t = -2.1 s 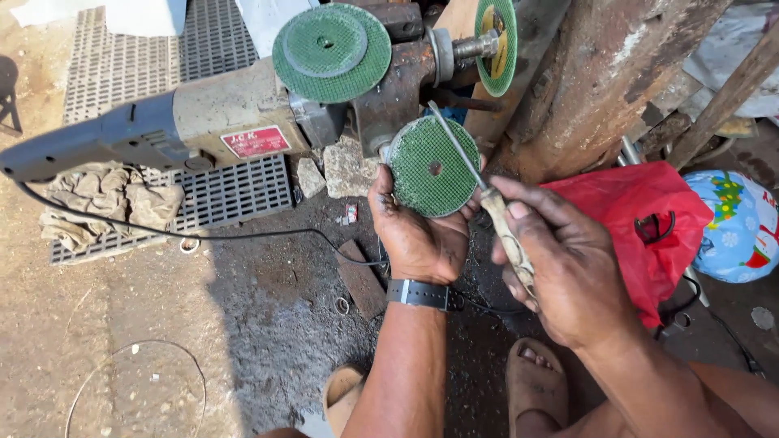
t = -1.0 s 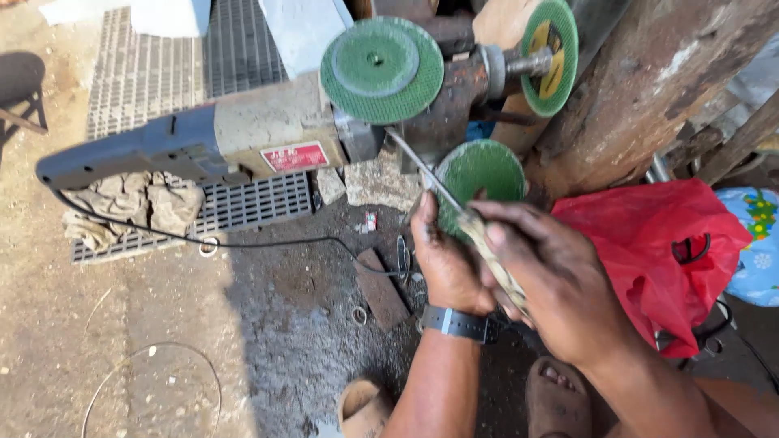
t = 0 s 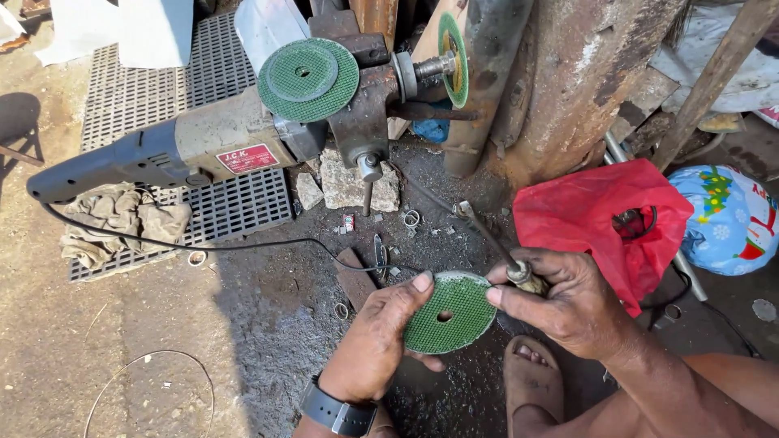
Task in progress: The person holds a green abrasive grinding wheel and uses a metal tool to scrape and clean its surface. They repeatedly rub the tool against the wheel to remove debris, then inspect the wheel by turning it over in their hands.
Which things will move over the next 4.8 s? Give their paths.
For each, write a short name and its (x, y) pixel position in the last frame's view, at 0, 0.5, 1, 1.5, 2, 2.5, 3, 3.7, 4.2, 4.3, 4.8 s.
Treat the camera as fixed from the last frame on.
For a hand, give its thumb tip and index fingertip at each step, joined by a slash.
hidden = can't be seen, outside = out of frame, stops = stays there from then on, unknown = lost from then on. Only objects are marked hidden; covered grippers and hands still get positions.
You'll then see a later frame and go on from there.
green grinding disc with yellow label: (444, 315) (436, 326) (434, 346) (434, 345) (442, 350) (440, 365) (438, 366) (447, 367) (442, 364) (444, 361) (447, 344)
screwdriver with pale handle: (516, 269) (465, 305) (479, 271) (485, 296) (462, 328) (534, 221) (504, 281) (463, 343) (513, 266) (505, 281) (521, 268)
left hand: (428, 277)/(462, 290) (442, 311)/(447, 330) (440, 344)/(449, 344) (443, 343)/(456, 340) (448, 350)/(450, 358) (444, 357)/(448, 356) (444, 357)/(449, 349) (450, 361)/(453, 363) (450, 350)/(462, 340) (450, 352)/(463, 341) (445, 338)/(442, 315)
right hand: (491, 295)/(492, 285) (479, 308)/(470, 290) (484, 280)/(491, 281) (474, 319)/(468, 313) (473, 335)/(472, 317) (533, 236)/(545, 238) (483, 311)/(472, 307) (473, 335)/(467, 321) (493, 296)/(490, 292) (488, 314)/(479, 310) (502, 308)/(486, 305)

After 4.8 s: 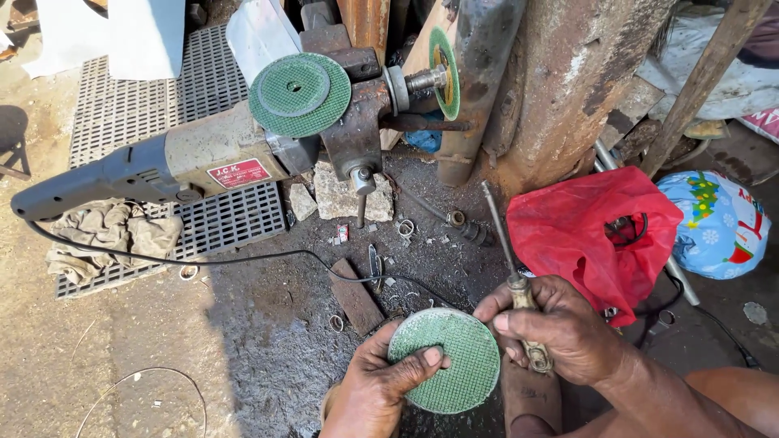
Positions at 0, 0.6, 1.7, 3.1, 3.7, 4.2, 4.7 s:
green grinding disc with yellow label: (444, 360) (443, 356) (452, 362) (428, 343) (439, 350) (449, 360) (445, 374)
screwdriver with pale handle: (516, 281) (515, 286) (554, 298) (509, 267) (509, 288) (475, 335) (502, 262)
left hand: (442, 355)/(438, 330) (435, 348)/(434, 327) (480, 375)/(484, 381) (432, 358)/(426, 322) (434, 357)/(433, 328) (447, 377)/(455, 343) (447, 381)/(451, 354)
right hand: (498, 322)/(482, 319) (497, 332)/(484, 326) (518, 342)/(510, 317) (503, 286)/(520, 301) (489, 318)/(481, 315) (485, 345)/(483, 324) (499, 282)/(500, 282)

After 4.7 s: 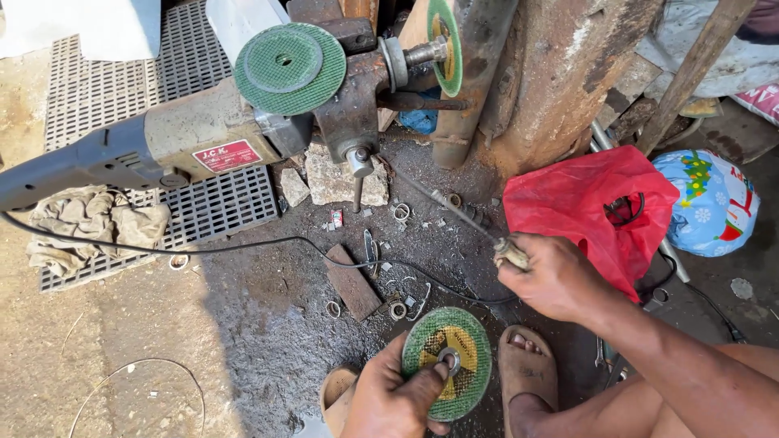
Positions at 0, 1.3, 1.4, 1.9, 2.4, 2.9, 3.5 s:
green grinding disc with yellow label: (447, 361) (443, 369) (439, 364) (438, 334) (448, 330) (417, 333) (444, 338)
screwdriver with pale handle: (502, 247) (499, 266) (505, 278) (499, 291) (475, 299) (502, 268) (483, 299)
left hand: (448, 369)/(452, 341) (442, 370)/(449, 349) (433, 365)/(432, 333) (418, 331)/(423, 313) (448, 347)/(435, 300) (398, 325)/(400, 302) (440, 338)/(436, 299)
right hand: (499, 267)/(500, 267) (484, 290)/(500, 303) (493, 309)/(488, 319) (490, 328)/(496, 329) (478, 324)/(481, 328) (480, 304)/(482, 299) (486, 335)/(500, 337)

